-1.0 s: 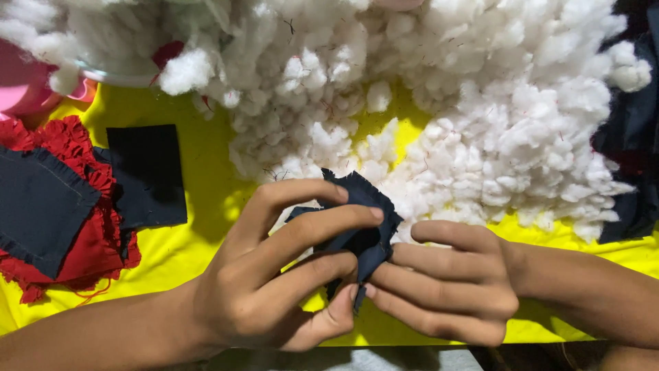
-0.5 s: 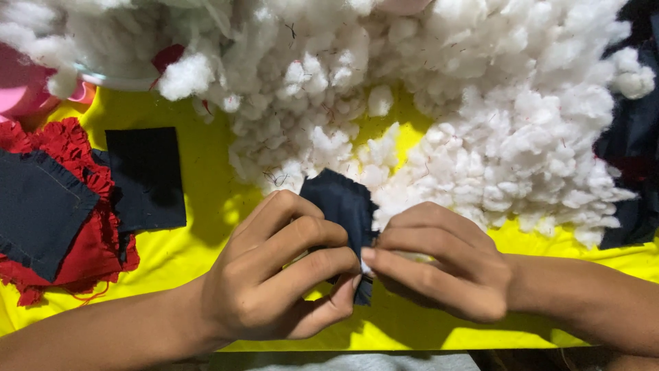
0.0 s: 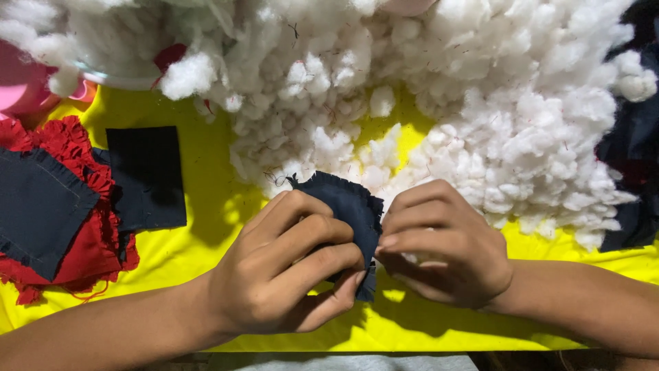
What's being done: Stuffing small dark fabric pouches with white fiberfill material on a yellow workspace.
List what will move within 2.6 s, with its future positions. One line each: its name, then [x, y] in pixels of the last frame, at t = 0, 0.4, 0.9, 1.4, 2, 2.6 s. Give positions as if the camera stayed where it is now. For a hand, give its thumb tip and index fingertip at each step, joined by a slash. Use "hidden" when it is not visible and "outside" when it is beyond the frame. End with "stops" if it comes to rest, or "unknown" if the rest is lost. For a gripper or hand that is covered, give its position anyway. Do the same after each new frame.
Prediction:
dark navy fabric pouch: [345, 222] [339, 237] [353, 229] [383, 253] [348, 223] [349, 231]
left hand: [366, 267]/[353, 257] [351, 296]/[362, 280] [361, 238]/[343, 188] [354, 276]/[373, 251] [347, 222]/[337, 174] [355, 240]/[353, 203]
right hand: [376, 258]/[387, 244] [382, 247]/[386, 178] [387, 229]/[377, 198] [377, 255]/[373, 230] [393, 223]/[371, 211] [381, 216]/[377, 216]

